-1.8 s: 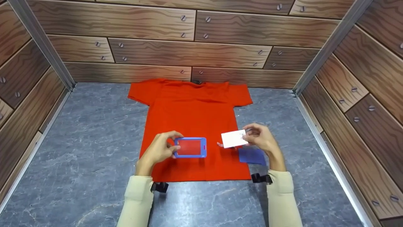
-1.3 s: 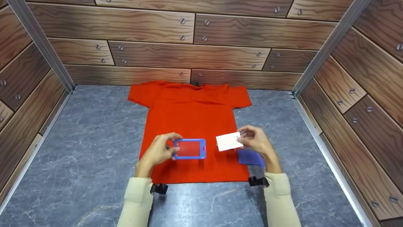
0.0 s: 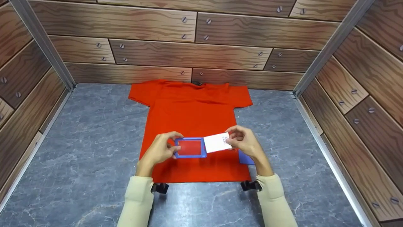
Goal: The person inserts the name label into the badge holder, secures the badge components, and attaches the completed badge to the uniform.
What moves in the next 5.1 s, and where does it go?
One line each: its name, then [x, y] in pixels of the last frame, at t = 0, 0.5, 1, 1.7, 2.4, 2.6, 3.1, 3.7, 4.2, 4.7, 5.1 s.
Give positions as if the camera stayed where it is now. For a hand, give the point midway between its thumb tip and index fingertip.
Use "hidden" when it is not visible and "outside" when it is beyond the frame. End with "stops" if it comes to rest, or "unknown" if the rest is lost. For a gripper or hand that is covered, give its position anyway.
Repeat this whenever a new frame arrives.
white name label: [217, 143] [212, 145] [207, 147] [205, 148] [204, 149] stops
right hand: [231, 139] [225, 143] [220, 145] [218, 147] [218, 147] [217, 147] stops

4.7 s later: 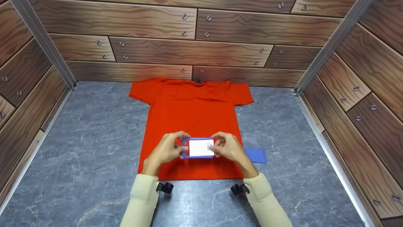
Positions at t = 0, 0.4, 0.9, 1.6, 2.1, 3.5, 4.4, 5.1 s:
right hand: [215, 146] [215, 146] [215, 147] [215, 148] [215, 148] [242, 145] [259, 153] [259, 157]

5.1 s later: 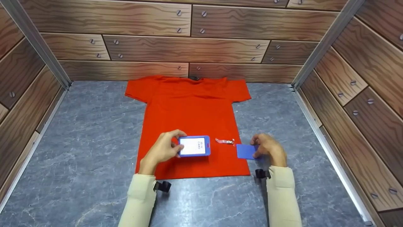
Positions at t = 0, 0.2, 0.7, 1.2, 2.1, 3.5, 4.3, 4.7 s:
solid blue badge back cover: [250, 152] [250, 153] [249, 152] [248, 146] [234, 139] [220, 142] stops
right hand: [257, 153] [257, 154] [258, 150] [258, 142] [245, 134] [232, 137] stops

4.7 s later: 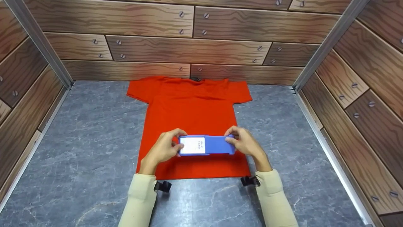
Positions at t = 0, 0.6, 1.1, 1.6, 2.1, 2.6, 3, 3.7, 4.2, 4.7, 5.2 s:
solid blue badge back cover: [220, 144] [219, 145] [217, 146] [218, 145] [217, 145] [213, 146] [213, 143] [212, 144] [211, 143] [210, 144] [207, 146]
right hand: [232, 140] [230, 141] [229, 141] [230, 141] [229, 141] [225, 142] [225, 140] [224, 142] [224, 141] [222, 143] [219, 144]

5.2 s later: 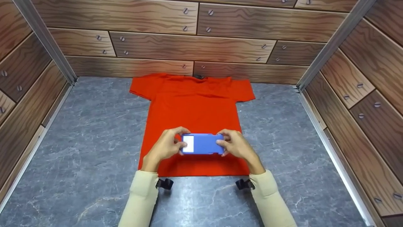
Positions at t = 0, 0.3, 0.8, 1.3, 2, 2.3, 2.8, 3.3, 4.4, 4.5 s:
solid blue badge back cover: [209, 144] [207, 145] [205, 146] [203, 147] [202, 147] [202, 147] [202, 147] stops

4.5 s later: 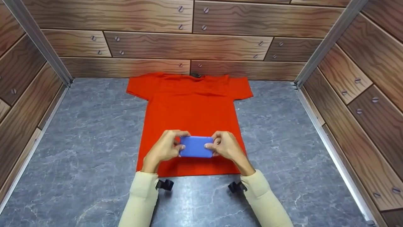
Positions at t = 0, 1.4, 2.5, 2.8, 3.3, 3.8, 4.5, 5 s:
left hand: [195, 144] [197, 145] [203, 147] [204, 148] [204, 148] [203, 146] stops
right hand: [213, 146] [213, 147] [213, 142] [212, 142] [212, 142] [214, 141] [234, 139] [233, 142]

